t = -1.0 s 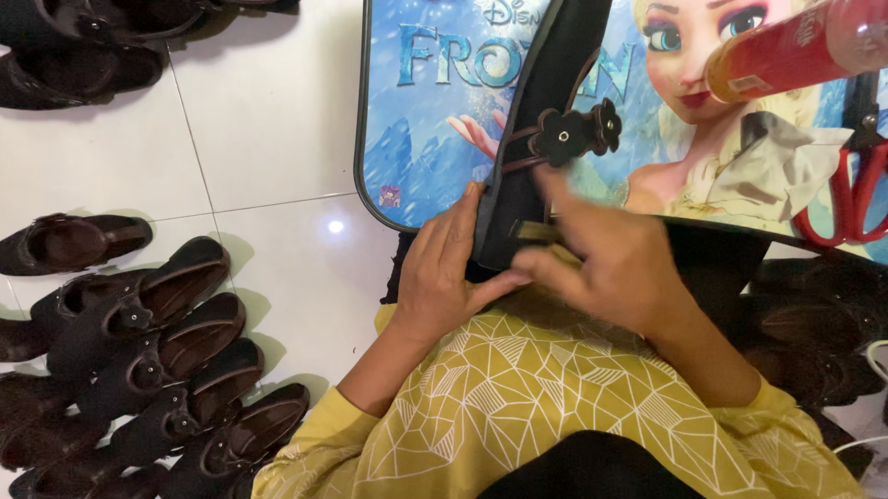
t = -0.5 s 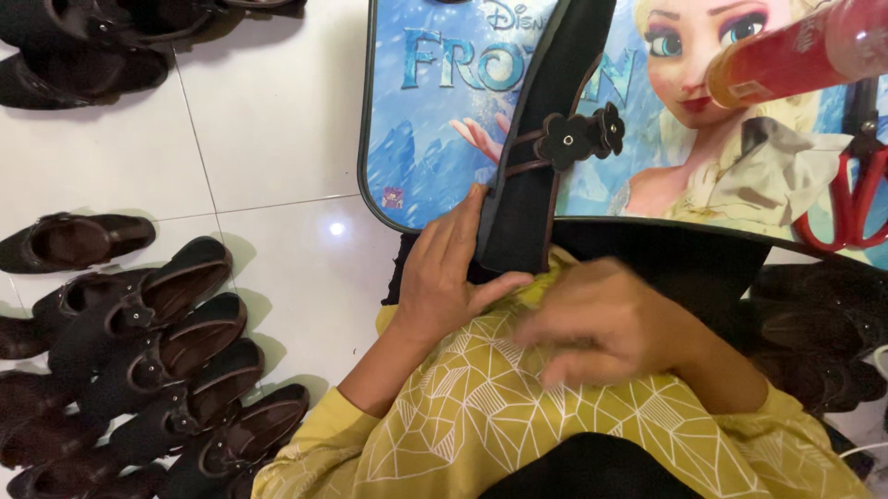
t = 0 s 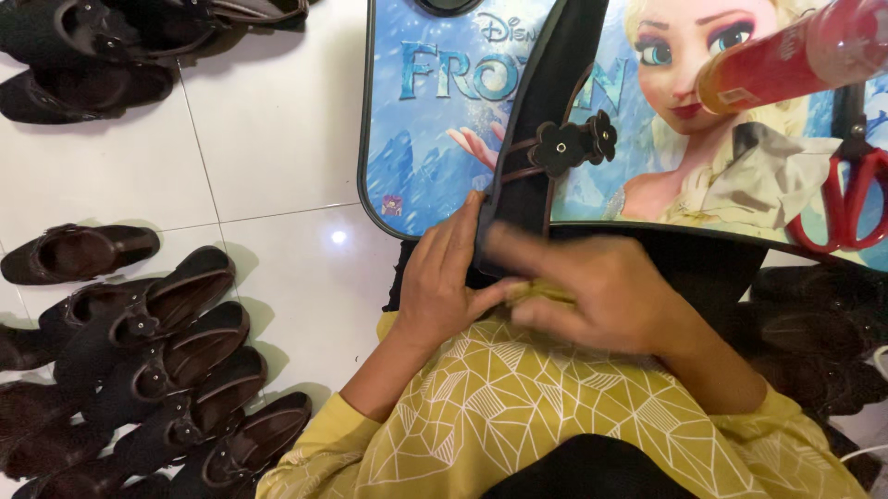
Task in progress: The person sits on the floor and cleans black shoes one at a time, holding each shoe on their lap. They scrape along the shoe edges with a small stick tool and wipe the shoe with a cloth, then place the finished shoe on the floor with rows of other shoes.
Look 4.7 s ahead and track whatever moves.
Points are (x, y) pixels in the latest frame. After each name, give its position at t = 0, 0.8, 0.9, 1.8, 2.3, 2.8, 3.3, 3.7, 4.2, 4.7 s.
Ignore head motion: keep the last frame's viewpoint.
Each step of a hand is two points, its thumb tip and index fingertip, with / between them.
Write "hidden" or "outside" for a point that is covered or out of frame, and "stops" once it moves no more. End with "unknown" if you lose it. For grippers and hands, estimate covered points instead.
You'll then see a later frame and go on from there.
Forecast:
black shoe with flower strap: (538, 128) (558, 122) (566, 123) (593, 247) (567, 324) (510, 288) (468, 286) (504, 279) (483, 271) (469, 237)
small thin stick tool: hidden (658, 249) (656, 248) hidden hidden (659, 278) (619, 304) stops
stained white cloth: (763, 180) (763, 180) (763, 180) (763, 180) (763, 180) (763, 180) (680, 190) (716, 171) (522, 301) (532, 322)
left hand: (525, 283)/(468, 196) (507, 175)/(559, 169) (513, 168)/(570, 161) (520, 249)/(557, 210) (509, 296)/(522, 270) (455, 336)/(478, 296) (442, 390)/(455, 319) (422, 325)/(496, 294) (451, 313)/(419, 233) (411, 278)/(464, 222)
right hand: (521, 337)/(505, 270) (665, 250)/(673, 234) (657, 246)/(670, 228) (682, 286)/(730, 163) (635, 407)/(676, 284) (663, 275)/(631, 240) (706, 229)/(723, 215) (732, 218)/(735, 203) (547, 373)/(541, 369) (544, 365)/(544, 381)

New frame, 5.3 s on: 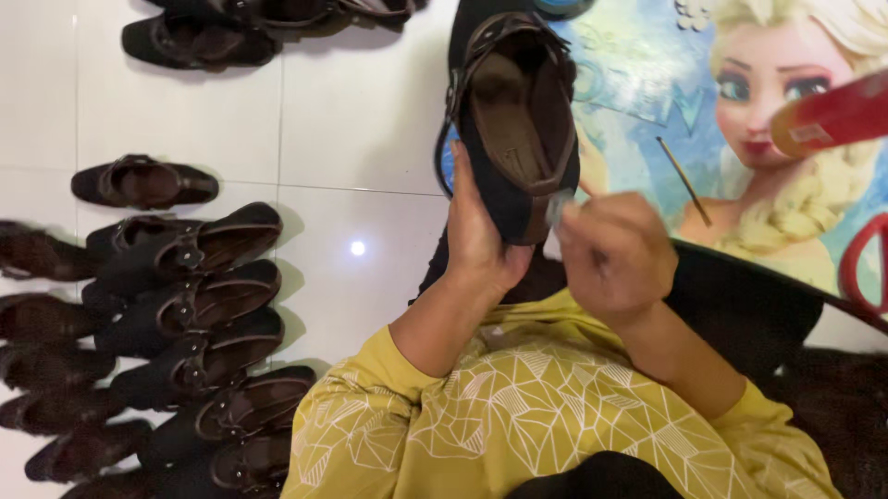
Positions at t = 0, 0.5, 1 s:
black shoe with flower strap: (513, 111) (445, 79) (445, 98)
stained white cloth: (558, 222) (579, 196) (596, 164)
left hand: (452, 144)/(509, 121) (395, 125)/(442, 88) (398, 155)/(401, 120)
right hand: (569, 205)/(575, 203) (572, 166)/(575, 156) (585, 119)/(588, 117)

